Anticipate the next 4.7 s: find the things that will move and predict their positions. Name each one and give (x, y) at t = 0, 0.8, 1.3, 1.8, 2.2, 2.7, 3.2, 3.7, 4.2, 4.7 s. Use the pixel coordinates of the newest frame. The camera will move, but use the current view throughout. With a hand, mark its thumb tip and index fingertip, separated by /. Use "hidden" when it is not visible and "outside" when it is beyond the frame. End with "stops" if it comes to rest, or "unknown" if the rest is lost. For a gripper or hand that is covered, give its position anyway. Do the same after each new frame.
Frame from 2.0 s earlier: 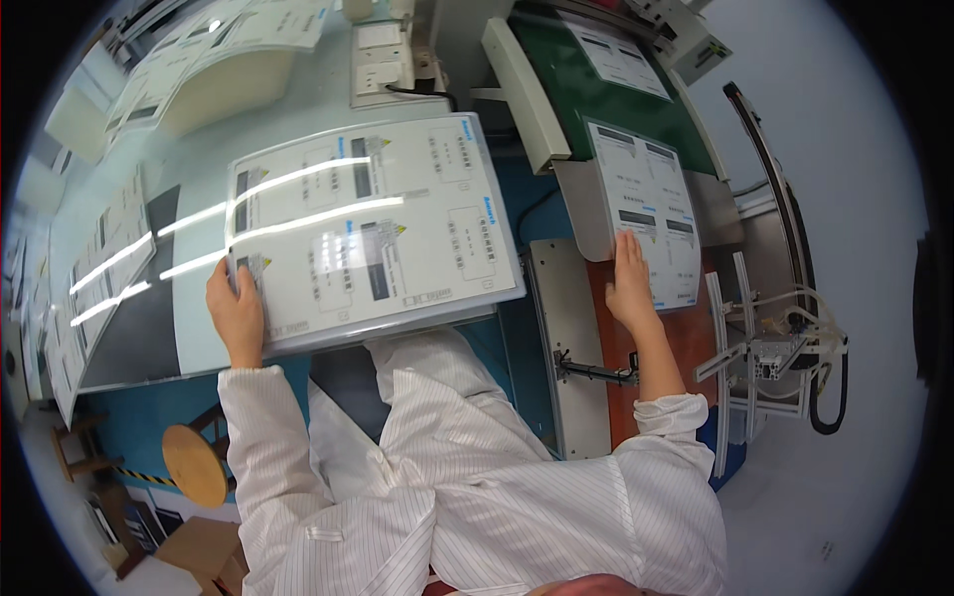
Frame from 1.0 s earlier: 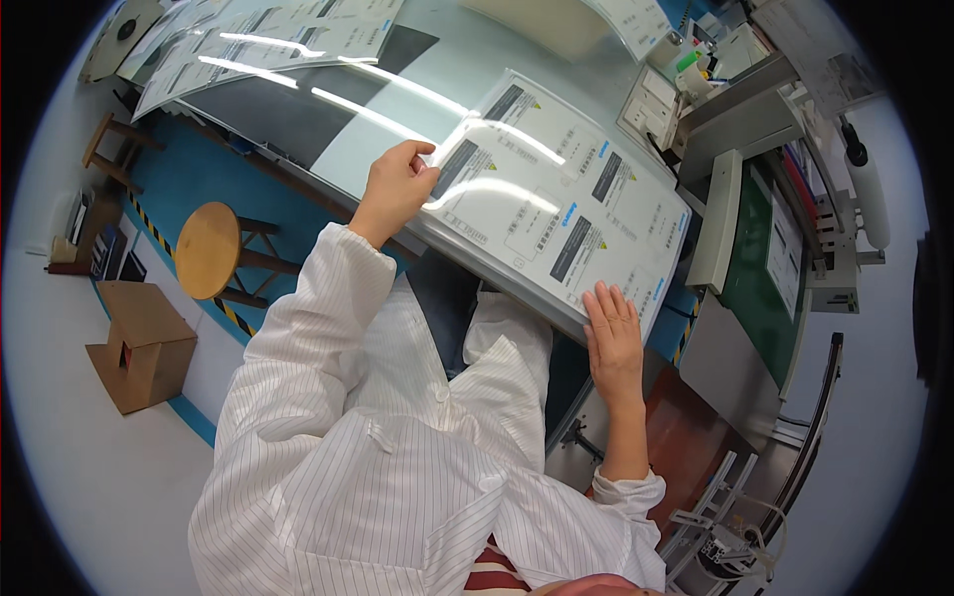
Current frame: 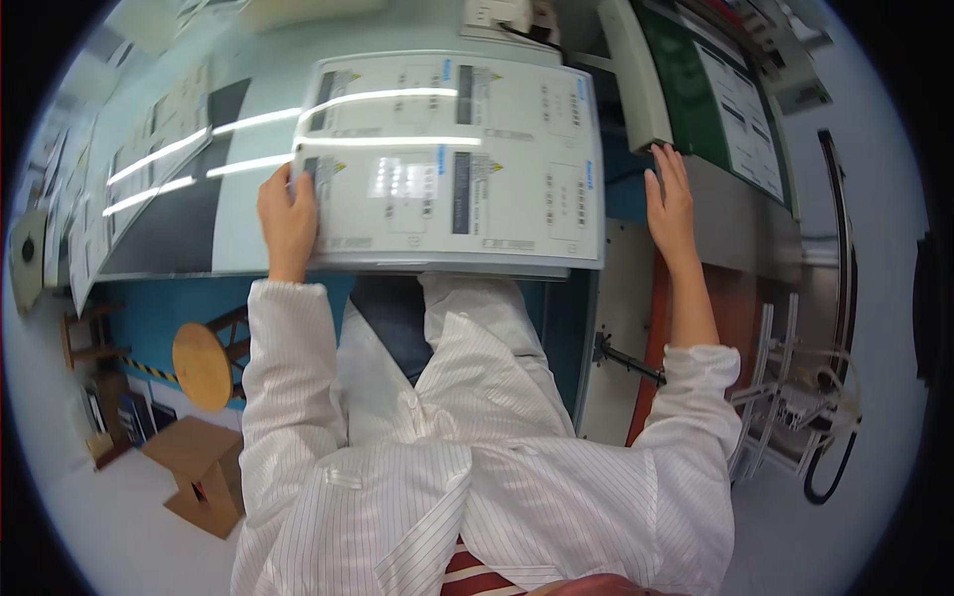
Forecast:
glossy printed label sheet: (744, 119) (757, 157) (759, 196) (747, 223) (735, 215) (416, 171) (424, 162) (442, 152) (458, 160) (458, 160)
glossy printed label sheet: hidden hidden (729, 71) (729, 71) (729, 71) (729, 71) (729, 71) (729, 71) (729, 71) (753, 161)
left hand: (303, 176)/(293, 167) (282, 184)/(274, 176) (286, 182)/(276, 176) (302, 180)/(286, 170) (314, 176)/(296, 164) (283, 182)/(308, 170) (300, 187)/(295, 171) (303, 187)/(294, 172) (296, 183)/(282, 174) (284, 184)/(275, 178)
right hand: (651, 174)/(657, 149) (728, 167)/(743, 168) (719, 193)/(734, 191) (672, 272)/(708, 236) (702, 256)/(706, 228) (585, 265)/(550, 242) (558, 262)/(549, 224) (549, 263)/(546, 221) (687, 182)/(708, 169) (725, 170)/(742, 171)

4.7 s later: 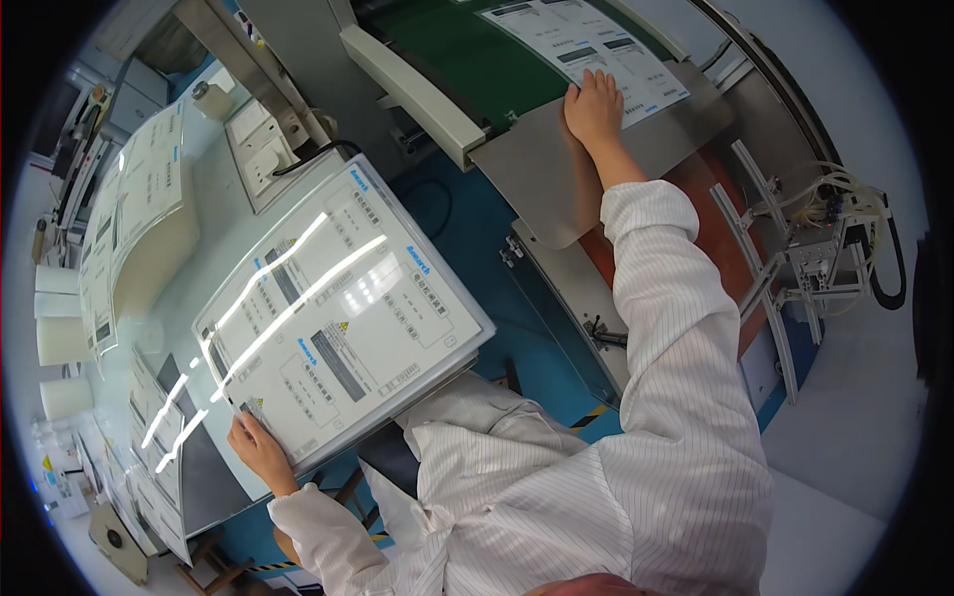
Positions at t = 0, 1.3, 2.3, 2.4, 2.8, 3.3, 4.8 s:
glossy printed label sheet: (590, 52) (564, 120) (347, 267) (345, 264) (352, 258) (356, 283) (356, 283)
glossy printed label sheet: hidden (247, 298) (247, 298) (247, 298) (247, 298) (247, 298) (594, 185)
left hand: (245, 416)/(239, 411) (248, 408)/(238, 405) (275, 451)/(264, 440) (277, 450)/(268, 439) (251, 429)/(242, 428) (252, 402)/(238, 398) (252, 407)/(239, 405)
right hand: (573, 86)/(590, 70) (581, 226)/(553, 186) (433, 370)/(398, 354) (433, 371)/(397, 352) (431, 370)/(397, 351) (528, 149)/(526, 118) (578, 236)/(589, 186)

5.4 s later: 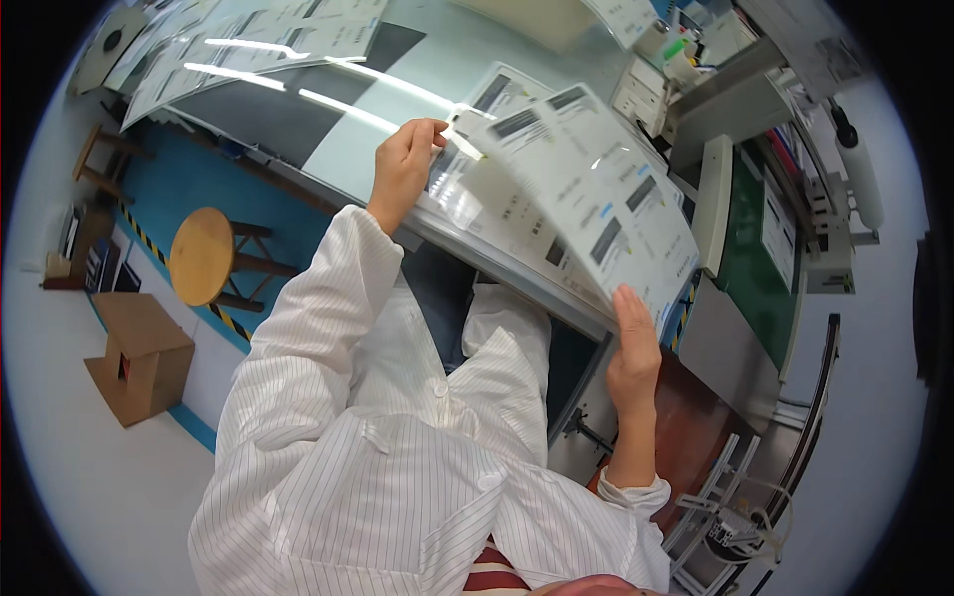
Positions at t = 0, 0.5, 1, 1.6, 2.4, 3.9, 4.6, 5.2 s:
glossy printed label sheet: (599, 197) (547, 193) (548, 196) (542, 201) (542, 201) (542, 201) hidden hidden
glossy printed label sheet: (778, 235) (778, 235) (778, 235) (778, 235) (767, 323) (671, 229) (548, 188) (549, 206)
left hand: (433, 128)/(443, 124) (425, 162)/(421, 146) (420, 161)/(416, 150) (432, 146)/(421, 131) (419, 141)/(408, 123) (429, 125)/(435, 120) (431, 146)/(432, 129) (437, 142)/(430, 132)
right hand: (636, 332)/(622, 293) (600, 315)/(591, 287) (586, 314)/(586, 285) (669, 300)/(684, 281) (740, 312)/(754, 319) (667, 337)/(666, 297) (586, 312)/(578, 287) (702, 297)/(713, 284)

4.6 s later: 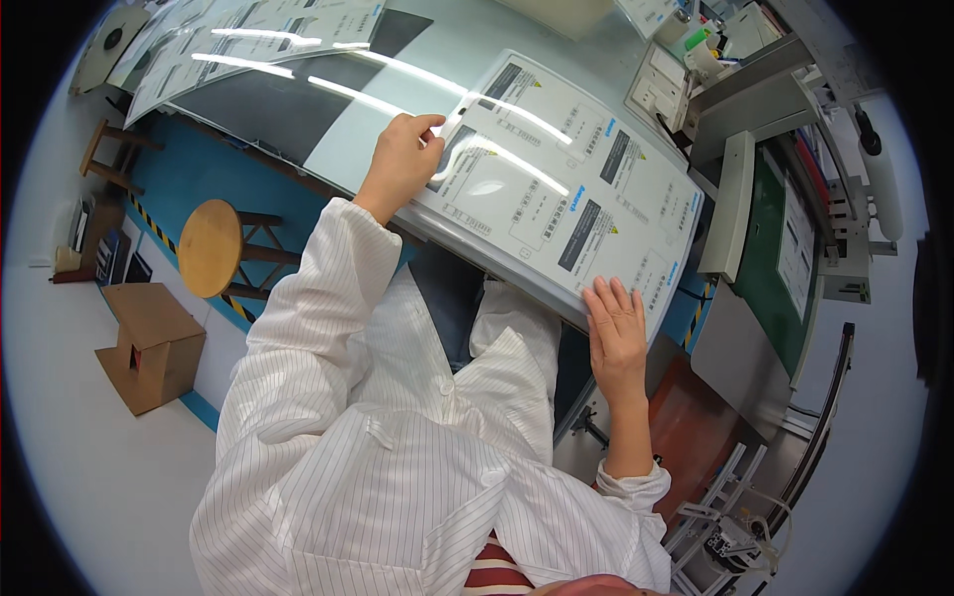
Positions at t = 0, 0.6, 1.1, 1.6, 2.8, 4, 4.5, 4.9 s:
glossy printed label sheet: (794, 250) (794, 250) (810, 328) (807, 329) (760, 372) (566, 182) (567, 189) (557, 199)
left hand: (439, 139)/(440, 120) (445, 133)/(439, 123) (426, 128)/(415, 119) (424, 122)/(415, 115) (442, 134)/(430, 121) (422, 171)/(422, 152) (417, 157)/(407, 148) (441, 134)/(426, 119)
right hand: (598, 316)/(591, 291) (720, 302)/(732, 288) (747, 313)/(763, 317) (757, 316)/(769, 322) (689, 388)/(720, 367) (619, 316)/(610, 291) (643, 313)/(644, 292) (730, 314)/(744, 310)

